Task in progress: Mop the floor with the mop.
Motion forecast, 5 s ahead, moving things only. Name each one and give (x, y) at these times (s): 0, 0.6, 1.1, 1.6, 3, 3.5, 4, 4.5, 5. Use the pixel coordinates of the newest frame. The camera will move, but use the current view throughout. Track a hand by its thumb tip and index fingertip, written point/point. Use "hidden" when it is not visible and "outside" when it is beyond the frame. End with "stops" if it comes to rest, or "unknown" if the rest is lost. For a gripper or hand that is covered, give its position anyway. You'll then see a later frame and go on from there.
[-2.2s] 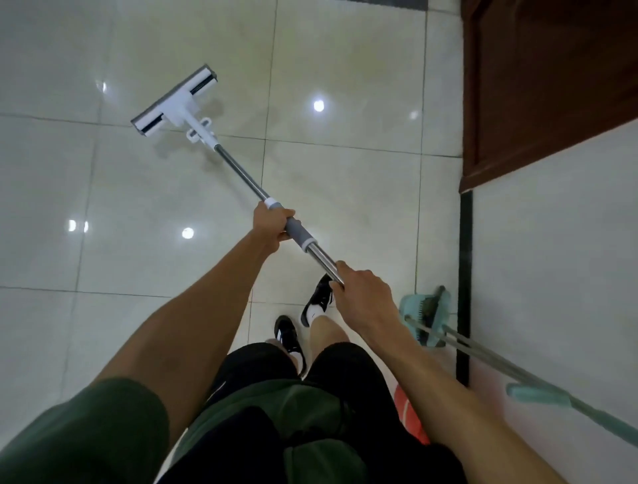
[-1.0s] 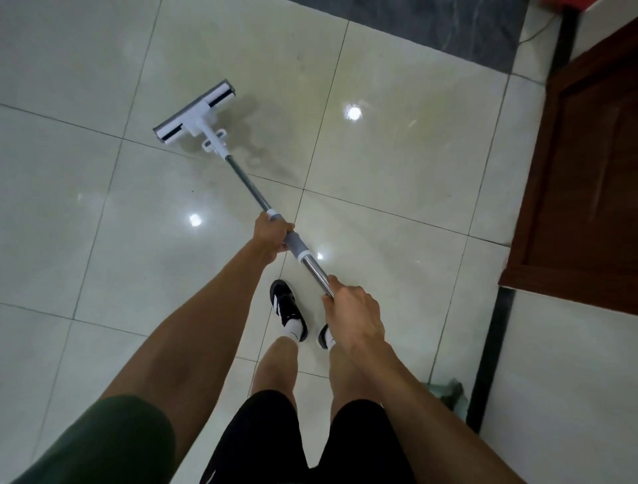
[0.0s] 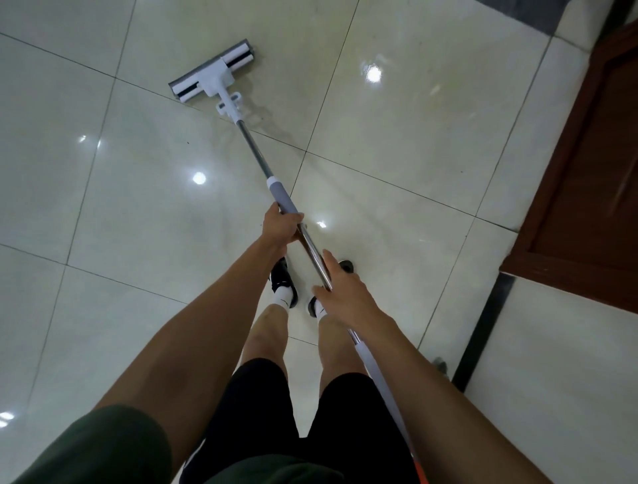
white sponge mop with steel handle: (283, 199) (274, 171) (196, 73) outside (201, 110) outside outside outside (224, 32)
left hand: (303, 218)/(282, 208) (290, 196)/(280, 185) (223, 106)/(219, 102) outside (233, 138)/(219, 130) (101, 17)/(95, 16) outside outside (252, 70)/(237, 61)
right hand: (316, 286)/(324, 248) (320, 259)/(323, 234) (235, 158)/(249, 135) (134, 32)/(151, 17) (256, 183)/(259, 161) (103, 49)/(115, 32) outside outside (273, 102)/(279, 86)

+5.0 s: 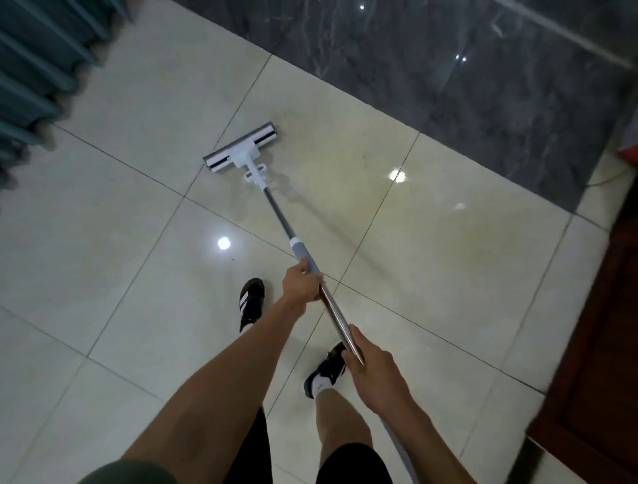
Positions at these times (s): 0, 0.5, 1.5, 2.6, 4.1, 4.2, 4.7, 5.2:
white sponge mop with steel handle: (304, 255) (271, 186) (303, 138) (422, 201) (493, 287) (500, 303) (474, 246) (458, 167)
left hand: (319, 278)/(306, 259) (283, 209)/(273, 196) (318, 160)/(313, 159) (423, 224)/(417, 221) (485, 302)/(478, 297) (490, 318)/(480, 311) (466, 266)/(454, 257) (454, 189)/(447, 185)
right hand: (342, 347)/(347, 321) (302, 260)/(308, 239) (334, 201)/(341, 188) (469, 278)/(462, 265) (535, 384)/(526, 362) (544, 406)/(534, 381) (507, 335)/(504, 316) (482, 238)/(480, 226)

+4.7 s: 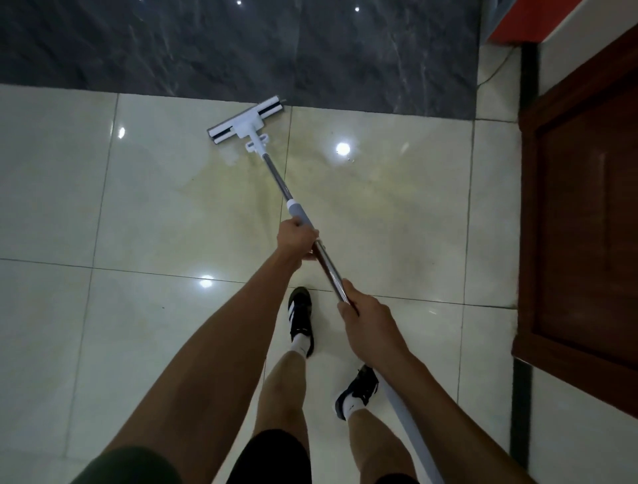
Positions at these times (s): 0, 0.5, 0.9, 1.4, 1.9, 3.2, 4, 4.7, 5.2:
white sponge mop with steel handle: (299, 215) (259, 139) (306, 195) (432, 369) (413, 349) (406, 314) (432, 407) (447, 194) (448, 233)
left hand: (315, 235)/(307, 229) (279, 161)/(274, 158) (325, 216)/(318, 212) (444, 387)/(431, 374) (417, 364)/(405, 340) (406, 333)/(399, 325) (423, 417)/(423, 396) (432, 218)/(433, 214) (433, 251)/(432, 243)
right hand: (343, 298)/(345, 276) (295, 205)/(297, 191) (349, 276)/(351, 259) outside/(488, 466) (459, 478)/(458, 444) (415, 429)/(417, 403) outside (437, 303)/(444, 290) (443, 345)/(447, 328)

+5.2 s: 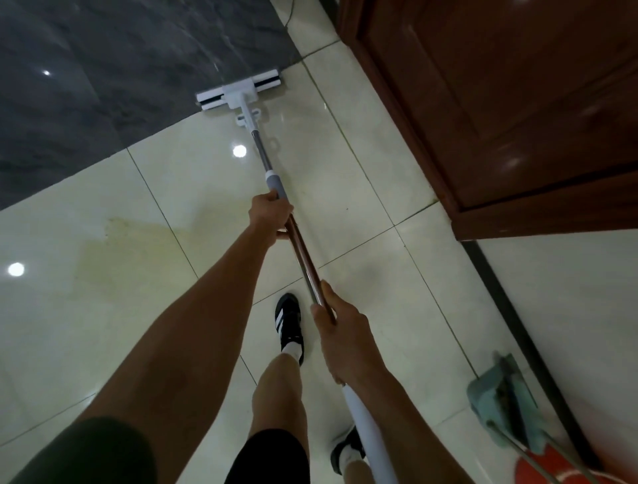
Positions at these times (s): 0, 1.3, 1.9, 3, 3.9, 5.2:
white sponge mop with steel handle: (277, 188) (298, 227) (328, 295) (312, 283) (307, 313) (295, 275)
left hand: (291, 209)/(288, 201) (312, 242)/(314, 245) (339, 301)/(339, 305) (323, 301)/(326, 302) (318, 312)/(323, 319) (307, 280)/(309, 285)
right hand: (317, 299)/(323, 277) (338, 337)/(336, 337) (367, 403)/(362, 401) (340, 374)/(340, 377) (348, 451)/(346, 445) (334, 403)/(348, 362)

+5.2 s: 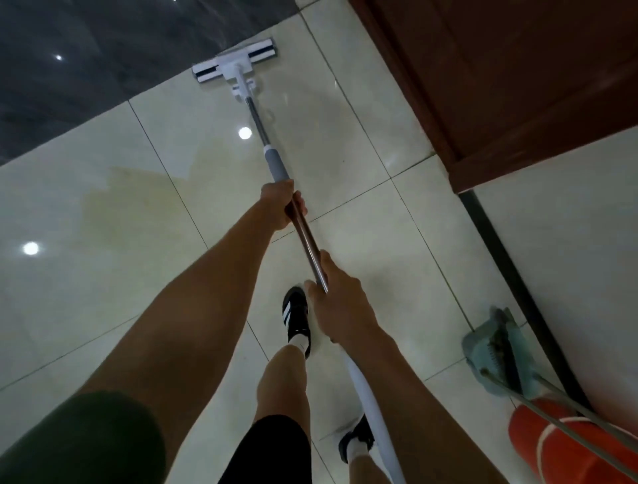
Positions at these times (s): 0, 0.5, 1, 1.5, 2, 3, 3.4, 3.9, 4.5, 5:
white sponge mop with steel handle: (277, 167) (325, 247) (437, 433) (446, 433) (346, 267) (225, 298) (211, 312) (84, 279) (24, 279) (215, 346)
left hand: (293, 188)/(295, 192) (339, 258)/(341, 265) (439, 428)/(441, 433) (449, 433)/(450, 435) (360, 278)/(362, 282) (260, 287)/(266, 290) (248, 298)/(253, 300) (142, 267)/(148, 269) (89, 270)/(95, 272) (258, 324)/(264, 325)
right hand: (311, 276)/(326, 245) (374, 370)/(381, 336) outside outside (416, 393)/(419, 355) (351, 360)/(335, 323) (328, 369)/(309, 332) (174, 324)/(170, 293) (107, 328)/(103, 296) (338, 405)/(312, 364)

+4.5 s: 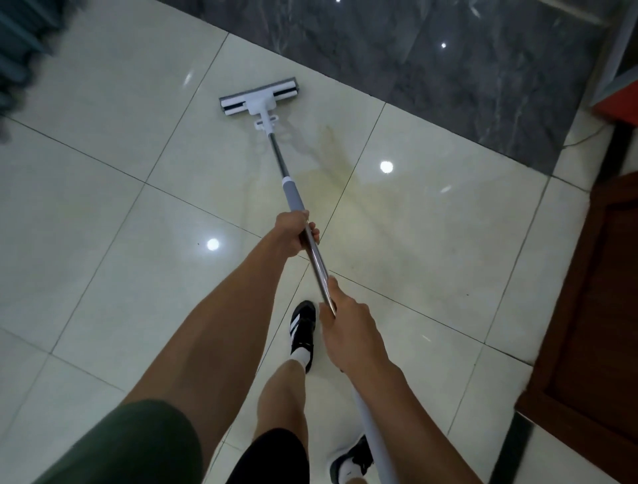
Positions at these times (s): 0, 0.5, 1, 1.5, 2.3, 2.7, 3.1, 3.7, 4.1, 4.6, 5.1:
white sponge mop with steel handle: (293, 197) (348, 375) (333, 348) (251, 199) (300, 278) (362, 346) (299, 310) (154, 240) (219, 305) (350, 472) (284, 440)
left hand: (308, 217)/(309, 221) (363, 377)/(365, 382) (348, 349)/(348, 354) (277, 216)/(278, 221) (325, 280)/(327, 284) (378, 341)/(381, 345) (322, 310)/(323, 313) (192, 250)/(192, 251) (255, 305)/(258, 307) (375, 465)/(375, 465) (308, 441)/(306, 442)
right hand: (324, 299)/(334, 270) outside outside/(395, 445) (295, 288)/(302, 265) (390, 367)/(380, 333) (481, 453)/(457, 410) (394, 404)/(380, 367) (219, 312)/(215, 281) (294, 404)/(291, 366) outside outside

